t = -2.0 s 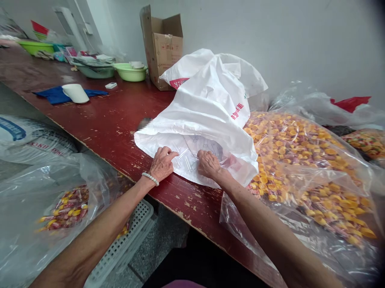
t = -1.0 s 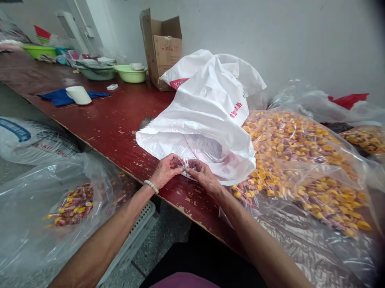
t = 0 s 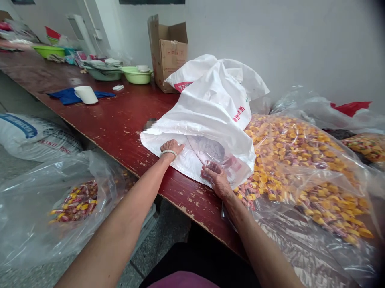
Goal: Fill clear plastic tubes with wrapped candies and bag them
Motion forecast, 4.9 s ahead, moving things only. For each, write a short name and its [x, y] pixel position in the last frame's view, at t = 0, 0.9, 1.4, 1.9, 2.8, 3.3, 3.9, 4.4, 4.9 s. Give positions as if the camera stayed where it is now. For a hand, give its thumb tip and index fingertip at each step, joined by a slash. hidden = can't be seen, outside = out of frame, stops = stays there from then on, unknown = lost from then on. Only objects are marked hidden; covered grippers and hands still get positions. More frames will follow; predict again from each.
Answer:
bunch of clear plastic tubes: [208, 168] [201, 169] [199, 171] [200, 176] [198, 183] [198, 185] [254, 227] [280, 246] [264, 232]
yellow and pink wrapped candy: hidden hidden hidden hidden hidden hidden hidden [312, 250] [276, 232]
left hand: [185, 146]/[179, 148] [203, 178]/[204, 158] [203, 189]/[203, 164] [208, 187]/[204, 170] [209, 197]/[202, 176] [211, 199]/[203, 178] [274, 258]/[262, 221] [291, 279]/[290, 248] [277, 266]/[269, 228]
right hand: [205, 169]/[208, 163] [196, 168]/[201, 161] [196, 172]/[204, 159] [194, 183]/[201, 165] [235, 184]/[238, 178] [269, 198]/[265, 189] [322, 204]/[318, 204] [311, 250]/[310, 245] [315, 255]/[302, 234]

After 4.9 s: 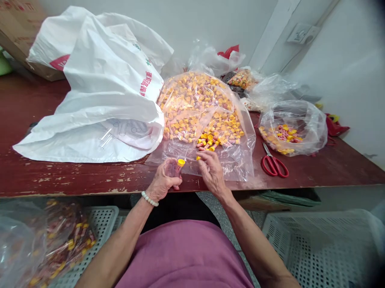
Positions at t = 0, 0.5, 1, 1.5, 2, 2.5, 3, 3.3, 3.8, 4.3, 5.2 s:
bunch of clear plastic tubes: [174, 168] [173, 170] [175, 170] [176, 171] [170, 170] [180, 177] [173, 171] [175, 171] [179, 174] [172, 170] [173, 173]
yellow and pink wrapped candy: hidden hidden [191, 158] [178, 170] [172, 171] [184, 180] [175, 175] [177, 175] [181, 179] [174, 173] hidden
left hand: [183, 182]/[178, 164] [182, 182]/[178, 166] [185, 183]/[180, 167] [186, 185]/[181, 168] [176, 182]/[172, 165] [182, 188]/[186, 170] [178, 186]/[177, 170] [177, 185]/[179, 169] [179, 188]/[183, 170] [178, 185]/[176, 169] [178, 185]/[179, 171]
right hand: [200, 162]/[195, 154] [199, 159]/[196, 155] [191, 160]/[192, 154] [182, 172]/[179, 172] [200, 158]/[197, 153] [186, 166]/[185, 164] [203, 151]/[203, 148] [194, 160]/[190, 156] [188, 173]/[175, 172] [214, 149]/[215, 148] [185, 181]/[169, 176]

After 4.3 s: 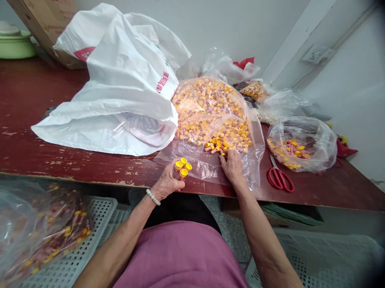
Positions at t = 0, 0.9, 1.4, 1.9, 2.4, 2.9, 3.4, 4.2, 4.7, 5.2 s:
bunch of clear plastic tubes: [182, 169] [184, 172] [165, 172] [84, 193] hidden hidden hidden hidden hidden hidden
bunch of clear plastic tubes: hidden hidden hidden hidden hidden hidden hidden [114, 129] [77, 139] [87, 137]
left hand: [186, 184]/[186, 168] [187, 184]/[189, 171] [181, 193]/[185, 182] [94, 205]/[96, 194] unknown
right hand: [223, 154]/[224, 153] [196, 181]/[182, 173] [168, 206]/[167, 166] [118, 222]/[107, 188] [143, 208]/[133, 196] [134, 166]/[124, 161] [152, 131]/[147, 129] [126, 122]/[125, 119] [103, 128]/[103, 122] [97, 134]/[97, 128]

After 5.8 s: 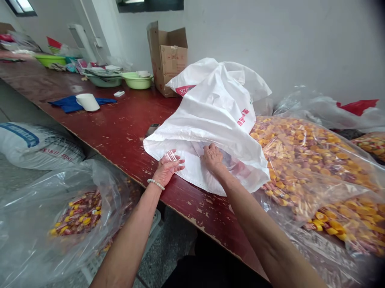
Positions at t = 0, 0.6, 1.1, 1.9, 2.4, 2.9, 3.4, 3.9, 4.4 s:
bunch of clear plastic tubes: [170, 157] [179, 160] [174, 160] [177, 171] [202, 201] [228, 228] [264, 265] outside [280, 283]
yellow and pink wrapped candy: hidden hidden hidden hidden hidden hidden [315, 238] [333, 285] [299, 261]
left hand: [181, 161]/[177, 151] [188, 167]/[182, 153] [185, 164]/[180, 155] [190, 177]/[185, 166] [211, 220]/[214, 198] unknown
right hand: [203, 155]/[204, 150] [183, 161]/[182, 154] [214, 159]/[212, 155] [214, 170]/[209, 162] [216, 190]/[207, 176] [330, 230]/[317, 221] [330, 249]/[316, 238] [346, 271]/[318, 250] [333, 228]/[315, 218]

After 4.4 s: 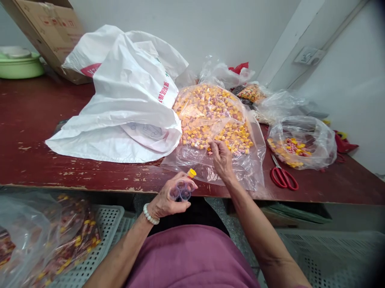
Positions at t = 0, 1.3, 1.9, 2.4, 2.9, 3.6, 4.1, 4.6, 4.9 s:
bunch of clear plastic tubes: [182, 190] [182, 178] [181, 176] [184, 176] [177, 174] [186, 175] [189, 178] [187, 181] [184, 174]
yellow and pink wrapped candy: [191, 173] [186, 167] [183, 162] [184, 164] [177, 162] [186, 163] [189, 164] [187, 167] [184, 164]
left hand: [188, 204]/[196, 191] [190, 192]/[189, 180] [184, 186]/[189, 175] [185, 188]/[190, 177] [182, 185]/[183, 173] [185, 187]/[193, 173] [188, 189]/[192, 180] [190, 190]/[193, 180] [187, 187]/[187, 177]
right hand: [209, 147]/[204, 146] [207, 177]/[194, 170] [209, 165]/[205, 161] [204, 178]/[190, 175] [209, 149]/[207, 146] [199, 171]/[194, 162] [194, 171]/[188, 167] [197, 179]/[187, 177] [214, 148]/[212, 145]

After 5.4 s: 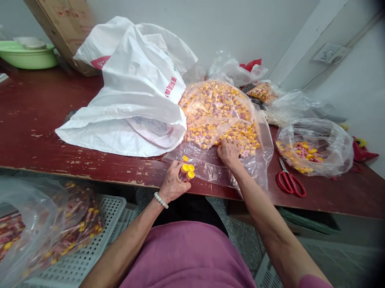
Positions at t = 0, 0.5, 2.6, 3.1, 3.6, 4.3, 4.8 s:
right hand: [221, 146]/[221, 144] [200, 183]/[185, 175] [172, 183]/[167, 173] [154, 127]/[155, 124] unknown

